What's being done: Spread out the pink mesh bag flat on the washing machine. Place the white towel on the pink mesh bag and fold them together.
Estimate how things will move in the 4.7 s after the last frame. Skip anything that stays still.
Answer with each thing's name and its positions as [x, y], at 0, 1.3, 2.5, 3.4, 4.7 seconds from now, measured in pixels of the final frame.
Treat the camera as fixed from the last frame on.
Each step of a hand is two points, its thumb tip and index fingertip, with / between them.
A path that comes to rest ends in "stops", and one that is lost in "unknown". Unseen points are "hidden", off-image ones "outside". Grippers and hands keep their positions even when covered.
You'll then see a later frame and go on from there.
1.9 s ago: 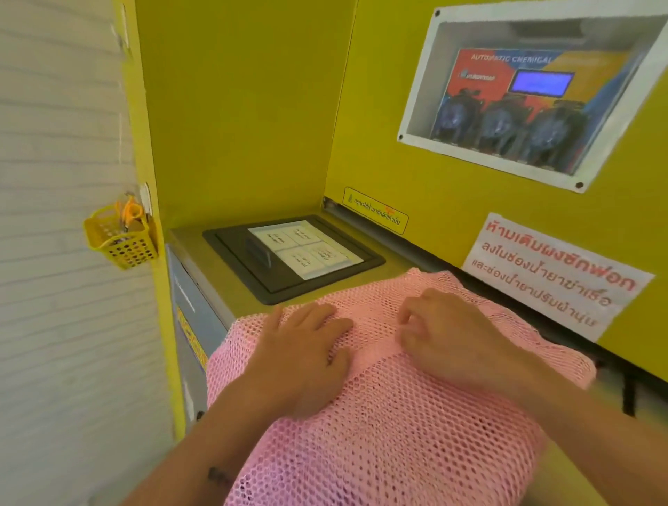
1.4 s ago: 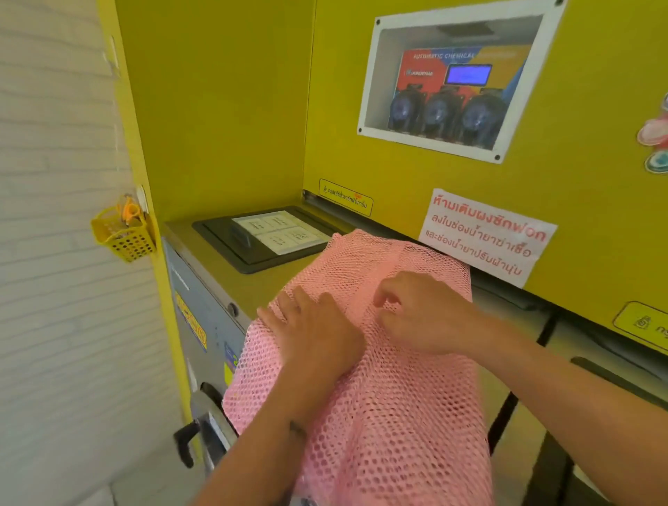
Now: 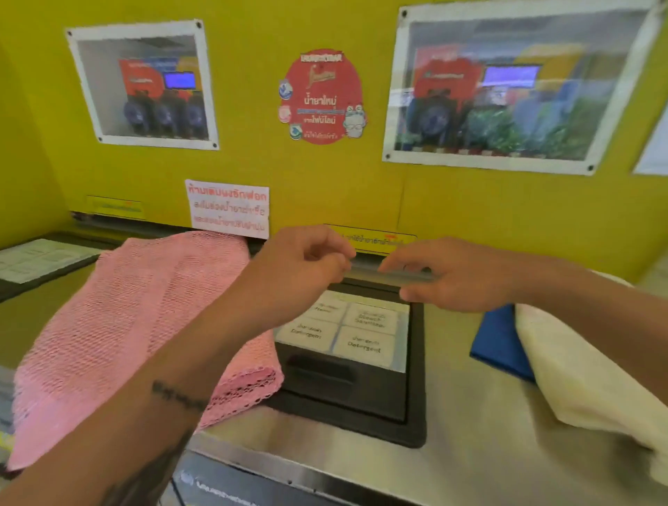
pink mesh bag: [141, 318] [141, 318] [141, 318] [141, 318] [151, 403]
white towel with shirt print: [595, 381] outside [207, 296] [146, 320] [175, 332]
left hand: [351, 259]/[366, 260] outside [40, 185]/[70, 183] [138, 294]/[142, 283] [84, 466]/[105, 398]
right hand: [403, 289]/[384, 265] [613, 235]/[580, 222] [276, 174]/[251, 160] [183, 291]/[180, 275] [177, 427]/[164, 398]

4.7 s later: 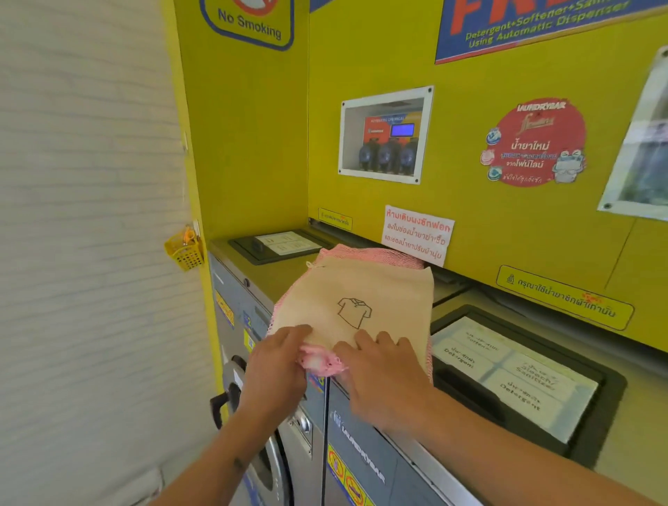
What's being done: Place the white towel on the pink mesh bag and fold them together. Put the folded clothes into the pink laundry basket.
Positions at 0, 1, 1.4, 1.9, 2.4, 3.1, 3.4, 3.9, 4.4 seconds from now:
pink mesh bag: [322, 361] [375, 305] [358, 291] [357, 306] [336, 296] [212, 367] outside outside outside
white towel with shirt print: [360, 308] hidden hidden [425, 344] [377, 357] [251, 444] outside outside outside
left hand: [291, 368]/[310, 334] [329, 260]/[334, 267] [332, 238]/[346, 231] [335, 278]/[349, 271] [320, 292]/[305, 279] [192, 367]/[183, 314] [32, 469]/[31, 411] outside outside
right hand: [344, 373]/[340, 350] [406, 263]/[398, 268] [386, 256]/[385, 258] [403, 294]/[406, 277] [393, 295]/[377, 280] [278, 348]/[265, 285] [147, 436]/[143, 377] outside outside

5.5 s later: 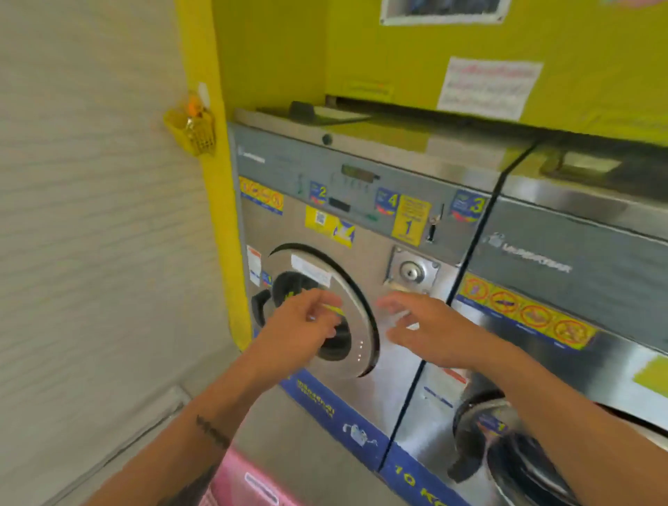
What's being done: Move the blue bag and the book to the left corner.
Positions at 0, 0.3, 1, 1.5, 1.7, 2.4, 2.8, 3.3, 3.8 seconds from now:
blue fabric bag: hidden outside outside outside outside outside outside [433, 84] [368, 103]
white book-like standing sign: hidden outside outside outside outside outside outside [508, 92] [432, 109]
left hand: [341, 315]/[351, 305] [564, 227]/[599, 221] outside outside outside outside outside [431, 67]/[428, 29] [367, 110]/[344, 79]
right hand: [395, 328]/[379, 302] [661, 242]/[642, 203] outside outside outside outside outside [571, 57]/[589, 13] [457, 86]/[463, 50]

